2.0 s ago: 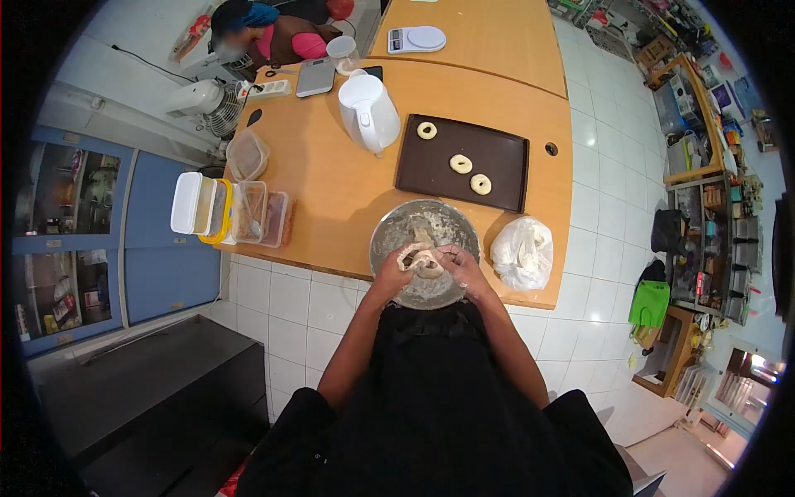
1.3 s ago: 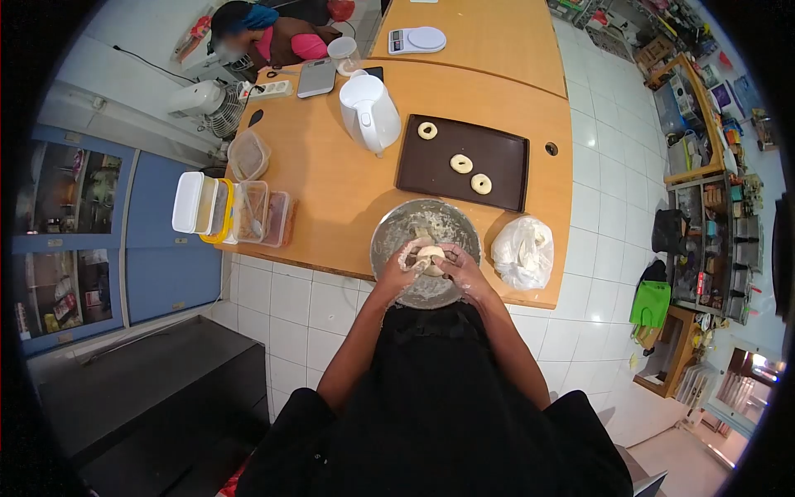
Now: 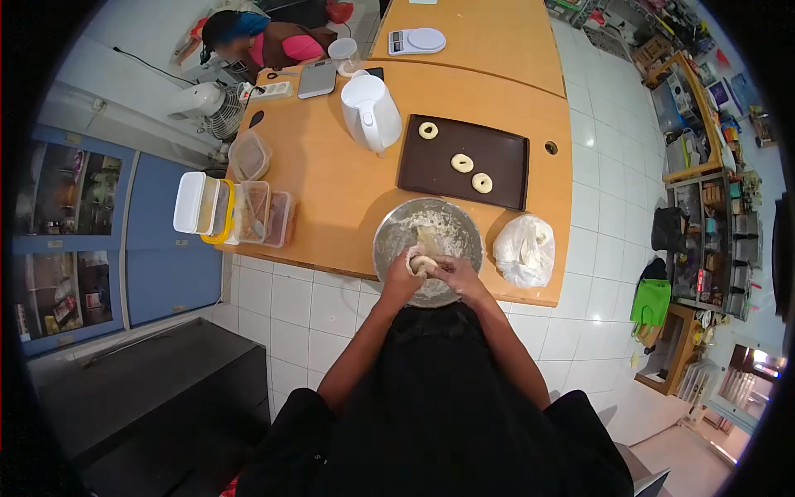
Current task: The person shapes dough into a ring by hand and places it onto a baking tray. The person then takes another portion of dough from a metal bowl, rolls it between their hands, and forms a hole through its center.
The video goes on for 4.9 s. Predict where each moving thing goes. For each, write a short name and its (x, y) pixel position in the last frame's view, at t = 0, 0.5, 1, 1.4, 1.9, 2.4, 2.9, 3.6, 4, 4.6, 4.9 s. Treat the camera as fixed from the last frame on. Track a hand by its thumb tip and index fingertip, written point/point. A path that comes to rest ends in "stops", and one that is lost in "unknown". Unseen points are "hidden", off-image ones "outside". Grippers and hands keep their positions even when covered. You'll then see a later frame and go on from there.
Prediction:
right hand: (430, 267)/(427, 262) (430, 263)/(430, 259) (435, 259)/(434, 256) (437, 260)/(436, 257) (437, 262)/(436, 257) (438, 259)/(439, 248) (437, 258)/(435, 255) (441, 257)/(440, 250) stops

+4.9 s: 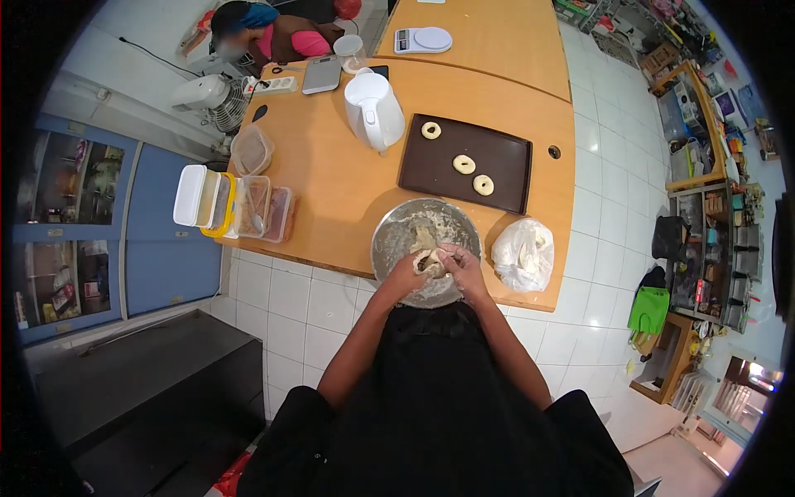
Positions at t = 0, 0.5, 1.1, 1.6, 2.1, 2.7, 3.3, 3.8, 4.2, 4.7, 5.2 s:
left hand: (430, 273)/(434, 255) (423, 267)/(425, 250) (424, 270)/(427, 249) (425, 274)/(431, 252) (427, 269)/(430, 250) (425, 261)/(425, 249) (423, 270)/(430, 248) (414, 272)/(419, 253) (416, 270)/(417, 253) (419, 270)/(419, 253) (419, 273)/(426, 251)
right hand: (441, 254)/(440, 247) (437, 260)/(433, 256) (439, 259)/(434, 259) (434, 260)/(432, 265) (443, 253)/(436, 259) (449, 251)/(437, 250) (442, 255)/(437, 251) (432, 263)/(428, 266) (432, 262)/(428, 261) stops

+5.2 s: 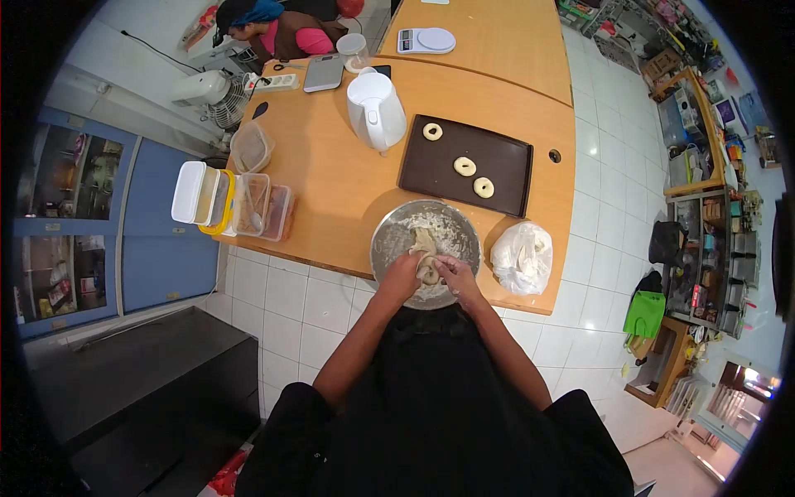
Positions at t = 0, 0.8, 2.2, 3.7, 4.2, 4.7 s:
pale dough ring: (427, 268) (428, 268) (430, 227) (421, 179) stops
left hand: (418, 275)/(426, 253) (425, 273)/(424, 256) (419, 228)/(422, 217) (424, 258)/(430, 235) (423, 250)/(423, 235) (423, 263)/(428, 244)
right hand: (435, 263)/(432, 260) (438, 261)/(431, 262) (444, 224)/(439, 221) (434, 259)/(438, 242) (428, 256)/(433, 240) (436, 260)/(437, 251)

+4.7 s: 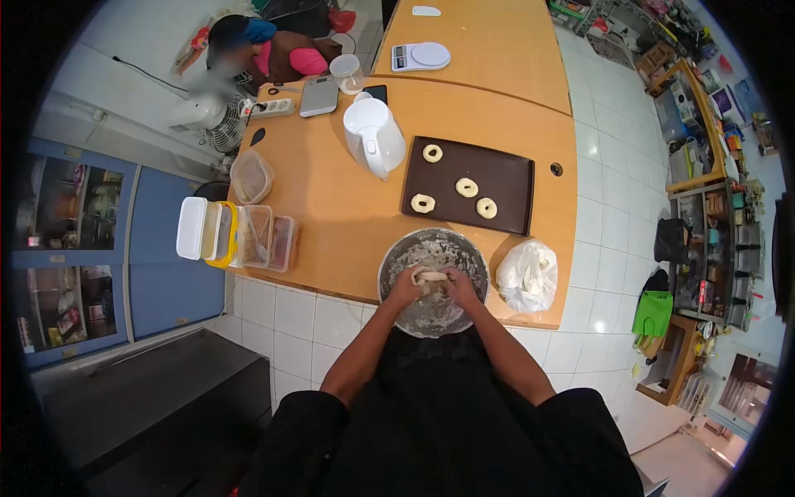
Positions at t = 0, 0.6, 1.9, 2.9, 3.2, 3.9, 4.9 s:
lump of dough: (432, 277) (431, 285) (415, 283) stops
left hand: (428, 289)/(432, 271) (427, 297)/(424, 270) (409, 290)/(415, 272) (406, 292)/(410, 273) (410, 284)/(421, 268) (415, 291)/(416, 283) (421, 286)/(417, 276)
right hand: (440, 284)/(441, 275) (445, 284)/(444, 275) (438, 281)/(433, 274) (422, 291)/(420, 274) (420, 292)/(422, 272) (431, 284)/(431, 276) (426, 291)/(427, 278)

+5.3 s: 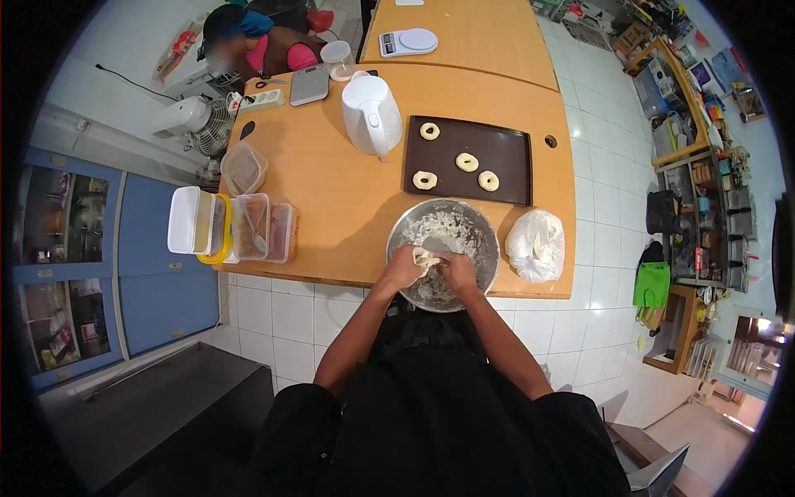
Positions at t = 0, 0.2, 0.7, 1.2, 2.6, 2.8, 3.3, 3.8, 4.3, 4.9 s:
lump of dough: (425, 258) (420, 253) (422, 253) (425, 265) (448, 259) (431, 257) (450, 259) (448, 269) (424, 266) (433, 260)
left hand: (426, 265)/(427, 259) (425, 256)/(426, 246) (424, 260)/(426, 245) (419, 235)/(418, 220) (447, 255)/(443, 236) (443, 244)/(430, 219) (450, 246)/(445, 225) (439, 252)/(448, 223) (397, 221)/(417, 202) (421, 239)/(410, 214)
right hand: (438, 266)/(436, 254) (442, 264)/(441, 253) (439, 247)/(434, 240) (436, 243)/(417, 238) (480, 230)/(448, 225) (454, 241)/(431, 231) (471, 231)/(452, 222) (468, 232)/(441, 230) (436, 246)/(430, 228) (442, 243)/(428, 231)

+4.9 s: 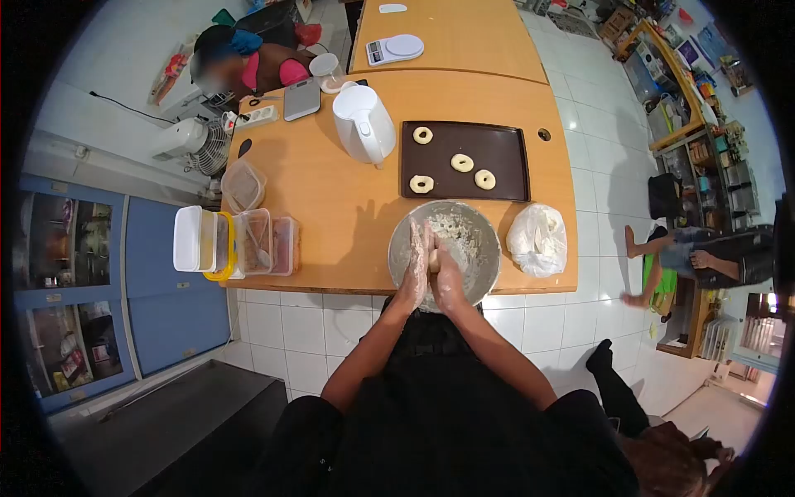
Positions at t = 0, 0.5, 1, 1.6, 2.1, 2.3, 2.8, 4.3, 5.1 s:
left hand: (420, 242)/(408, 219) (444, 251)/(430, 217) (430, 232)/(418, 204) (426, 238)/(408, 213) (434, 243)/(419, 218) (434, 240)/(415, 215) (422, 234)/(413, 218) (436, 239)/(438, 224) (384, 224)/(415, 209)
right hand: (441, 244)/(428, 234) (448, 238)/(427, 233) (453, 241)/(428, 232) (439, 250)/(420, 259) (440, 254)/(426, 245) (440, 250)/(428, 245) (440, 249)/(424, 247) (458, 241)/(439, 234) (448, 250)/(429, 235)

